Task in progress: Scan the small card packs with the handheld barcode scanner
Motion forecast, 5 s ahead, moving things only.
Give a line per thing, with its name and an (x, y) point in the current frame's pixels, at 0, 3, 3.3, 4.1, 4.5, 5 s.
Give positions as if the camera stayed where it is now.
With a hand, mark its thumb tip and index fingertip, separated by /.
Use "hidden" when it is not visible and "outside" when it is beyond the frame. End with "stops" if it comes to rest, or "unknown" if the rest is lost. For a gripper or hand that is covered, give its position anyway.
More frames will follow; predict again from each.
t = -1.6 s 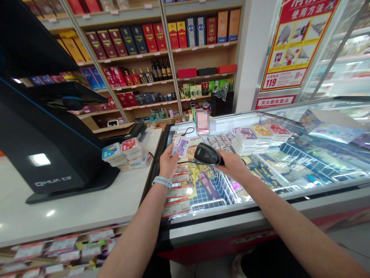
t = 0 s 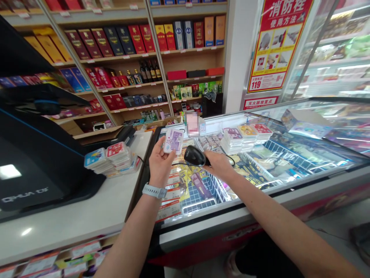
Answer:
black handheld barcode scanner: (196, 157) (200, 150) (197, 153) (197, 155) stops
purple card pack: (173, 141) (224, 147) stops
left hand: (177, 150)/(166, 138) (213, 163)/(213, 162) (193, 171)/(198, 161) (138, 162)/(138, 152) (121, 158)/(122, 150) (119, 156)/(121, 148)
right hand: (204, 165)/(204, 158) (205, 159)/(206, 151) (204, 162)/(203, 153) (204, 163)/(203, 158) stops

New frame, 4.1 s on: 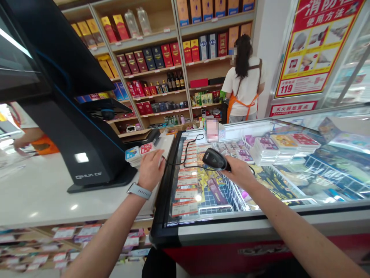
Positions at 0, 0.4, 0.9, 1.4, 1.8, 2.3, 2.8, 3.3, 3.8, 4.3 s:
red card pack: (147, 148) (147, 148) (152, 148) (181, 153) (189, 158) (179, 164) (187, 163) (186, 157) stops
left hand: (164, 161)/(165, 151) (151, 156)/(152, 149) (150, 154)/(152, 148) (178, 154)/(178, 154) (190, 163)/(186, 159) (179, 161)/(181, 159) (188, 167)/(188, 161) (187, 162)/(182, 154) stops

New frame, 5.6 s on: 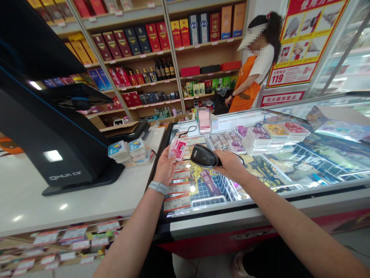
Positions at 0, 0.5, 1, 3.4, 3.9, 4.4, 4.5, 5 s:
black handheld barcode scanner: (205, 157) (205, 156) (204, 156) (209, 150) (207, 152) stops
red card pack: (178, 149) (178, 149) (178, 148) (237, 144) stops
right hand: (212, 165)/(211, 157) (212, 165)/(211, 158) (212, 165)/(212, 158) (215, 158)/(214, 148) (212, 160)/(212, 152) stops

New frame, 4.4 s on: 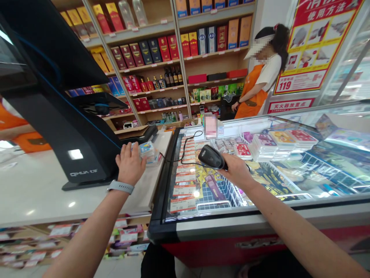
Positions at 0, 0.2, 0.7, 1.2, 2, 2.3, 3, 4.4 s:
blue card pack: (130, 149) (130, 149) (131, 150) (151, 151) (182, 152) (175, 154) (179, 151) (184, 148)
left hand: (145, 157)/(138, 144) (138, 157)/(132, 147) (128, 157)/(128, 149) unknown

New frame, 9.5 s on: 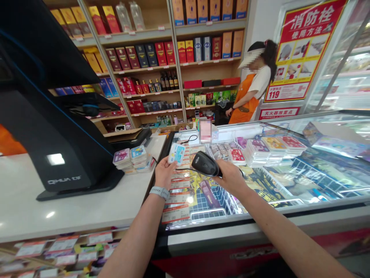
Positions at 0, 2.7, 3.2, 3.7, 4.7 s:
black handheld barcode scanner: (206, 164) (212, 157) (211, 157) (211, 159) (207, 164)
blue card pack: (177, 154) hidden (239, 153) stops
right hand: (212, 173)/(211, 166) (217, 166)/(218, 159) (216, 167)/(218, 157) (216, 167)/(217, 162) (214, 172)/(213, 166)

